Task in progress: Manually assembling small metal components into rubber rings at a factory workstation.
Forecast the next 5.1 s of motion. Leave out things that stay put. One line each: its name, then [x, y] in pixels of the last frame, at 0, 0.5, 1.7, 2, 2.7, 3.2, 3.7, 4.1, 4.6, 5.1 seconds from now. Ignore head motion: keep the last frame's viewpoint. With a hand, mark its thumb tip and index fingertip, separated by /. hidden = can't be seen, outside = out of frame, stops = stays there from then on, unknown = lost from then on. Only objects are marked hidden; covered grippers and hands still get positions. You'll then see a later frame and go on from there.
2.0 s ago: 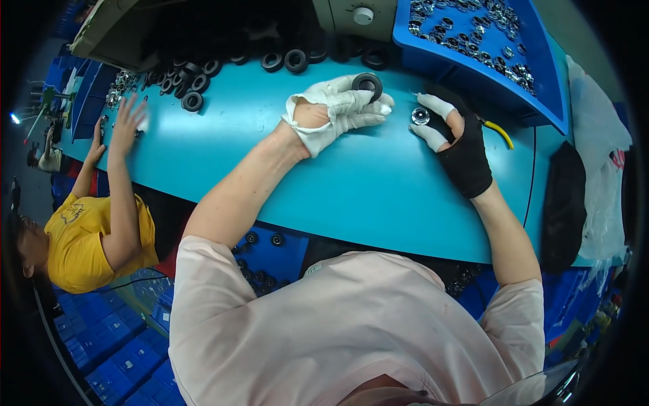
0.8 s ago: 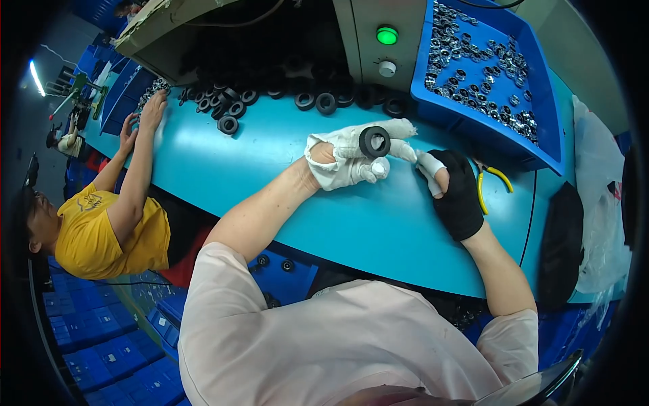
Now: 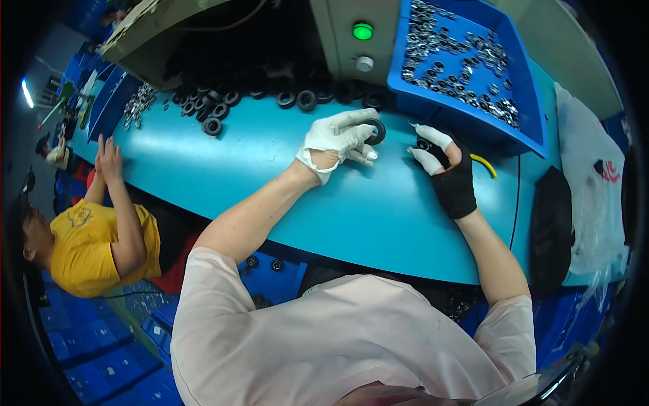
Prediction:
black rubber ring: [372, 132] [396, 138] [382, 144] [381, 145] [382, 139] [375, 132] [388, 144] [398, 145] stops
chrome wheel hub: [423, 145] [421, 144] hidden hidden hidden hidden hidden [395, 146] [400, 145] hidden
left hand: [372, 130]/[376, 118] [392, 132]/[393, 123] [376, 146]/[377, 130] [374, 135]/[380, 135] [374, 132]/[373, 137] [365, 117]/[366, 110] [384, 127]/[383, 116] [389, 123]/[398, 124] [394, 128]/[403, 126] [397, 131]/[399, 124]
right hand: [415, 155]/[419, 132] [416, 157]/[421, 134] [379, 163]/[392, 147] [377, 160]/[393, 150] [379, 154]/[387, 146] [378, 157]/[381, 139] [392, 163]/[389, 147] [399, 160]/[395, 139] [398, 156]/[399, 138] [400, 152]/[404, 144]

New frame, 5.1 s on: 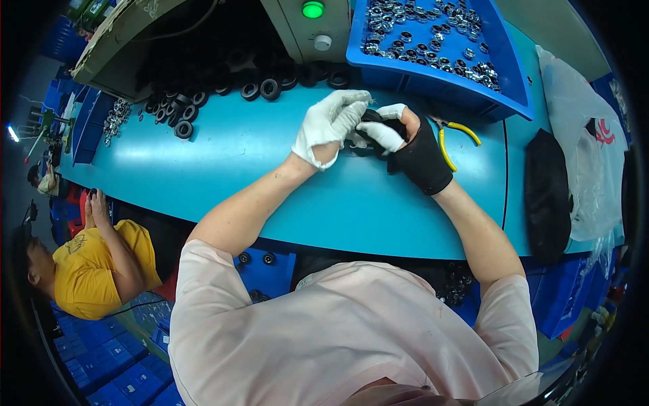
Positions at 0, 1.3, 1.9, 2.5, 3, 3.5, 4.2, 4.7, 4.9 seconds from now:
black rubber ring: hidden hidden hidden hidden [277, 71] [370, 105] [365, 106] [351, 113] [348, 114]
chrome wheel hub: hidden hidden hidden hidden [407, 90] [393, 101] [390, 103] [388, 113] [389, 113]
left hand: [363, 107]/[366, 100] [233, 279]/[243, 271] [261, 35]/[266, 27] [237, 14]/outside [267, 62]/[271, 54] [363, 105]/[364, 93] [356, 106]/[359, 93] [350, 113]/[373, 102] [345, 115]/[373, 104]
right hand: [369, 128]/[374, 119] [428, 40]/[425, 33] [433, 70]/[440, 62] [423, 39]/[426, 34] [408, 101]/[401, 73] [395, 114]/[394, 95] [390, 116]/[391, 100] [388, 126]/[390, 98] [388, 127]/[394, 94]

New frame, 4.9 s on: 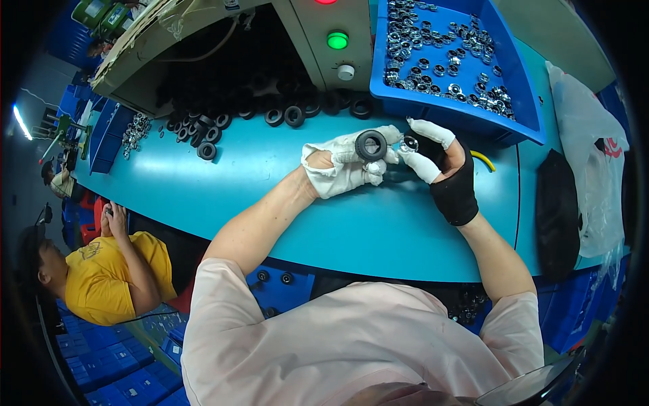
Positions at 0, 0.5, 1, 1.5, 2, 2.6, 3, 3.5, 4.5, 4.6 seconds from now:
black rubber ring: [370, 145] [366, 146] [377, 137] [381, 140] [389, 142] [396, 154] [399, 151] [403, 148] hidden hidden
left hand: [368, 147]/[393, 133] [368, 145]/[392, 134] [378, 143]/[393, 129] [383, 143]/[390, 135] [392, 160]/[396, 137] [389, 139]/[400, 140] [388, 139]/[400, 136] [392, 149]/[402, 136] stops
right hand: [408, 158]/[413, 126] [404, 164]/[408, 129] [398, 156]/[403, 128] [400, 155]/[402, 142] [392, 149]/[395, 133] [398, 150]/[398, 143] [390, 158]/[392, 146] [396, 158]/[402, 133] [386, 164]/[387, 149] [386, 165]/[386, 147]

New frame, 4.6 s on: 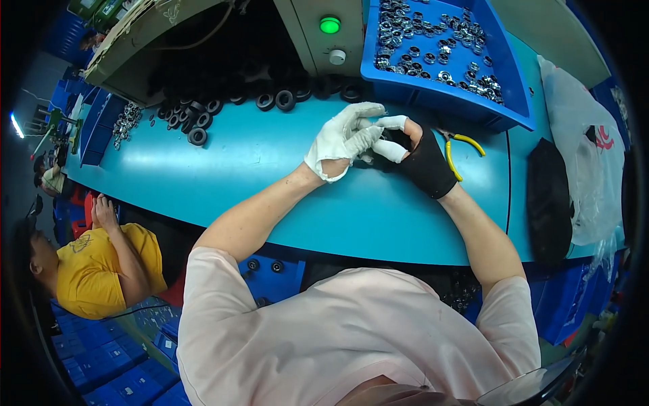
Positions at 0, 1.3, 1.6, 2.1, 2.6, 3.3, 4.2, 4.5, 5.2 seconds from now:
left hand: [379, 132]/[379, 108] [374, 124]/[373, 105] [376, 128]/[376, 109] [372, 129]/[375, 118] [374, 132]/[373, 113] [371, 127]/[373, 114] [374, 124]/[380, 111] [370, 119]/[375, 108] [366, 114]/[375, 108]
right hand: [377, 146]/[377, 129] [376, 148]/[374, 131] [375, 147]/[378, 127] [376, 145]/[384, 128] [373, 151]/[375, 132] [372, 145]/[374, 126] [383, 131]/[378, 137] [384, 128]/[377, 129] [389, 113]/[379, 122]

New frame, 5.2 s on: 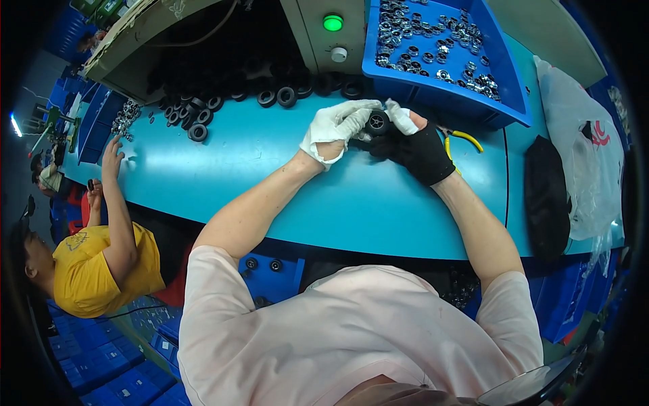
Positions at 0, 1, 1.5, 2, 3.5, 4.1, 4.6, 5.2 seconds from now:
black rubber ring: hidden hidden hidden hidden [379, 119] [376, 116] [359, 111] [366, 116]
left hand: [367, 112]/[376, 107] [235, 245]/[237, 247] [290, 16]/[289, 6] [270, 13]/[266, 3] [374, 117]/[373, 106] [370, 114]/[370, 102] [357, 109]/[374, 101] unknown
right hand: [389, 111]/[379, 120] [445, 43]/[451, 39] [437, 58]/[437, 49] [437, 58]/[434, 49] [405, 120]/[404, 98] [399, 125]/[399, 102] [400, 127]/[398, 104] [396, 126]/[399, 108]

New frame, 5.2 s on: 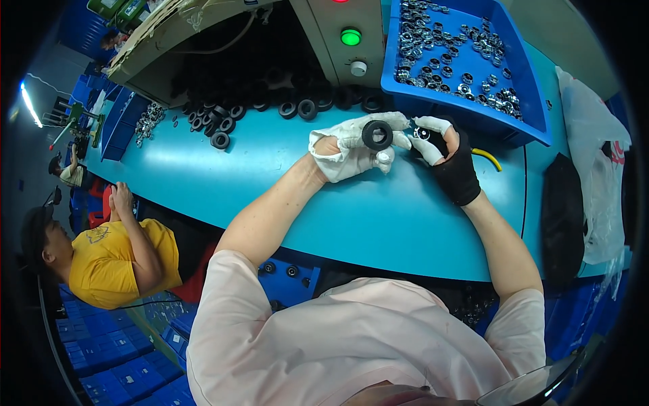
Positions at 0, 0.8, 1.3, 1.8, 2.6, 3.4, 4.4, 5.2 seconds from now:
black rubber ring: [386, 131] [396, 137] [405, 139] [415, 143] [405, 137] [410, 143] [411, 153] [406, 151]
chrome wheel hub: [422, 134] [409, 143] [410, 145] [413, 145] [407, 142] [414, 144] hidden [411, 152]
right hand: [415, 142]/[419, 124] [402, 156]/[407, 134] [400, 156]/[411, 123] [402, 158]/[410, 134] [405, 151]/[409, 128] [408, 151]/[410, 136] [405, 168]/[408, 147] [408, 164]/[406, 145]

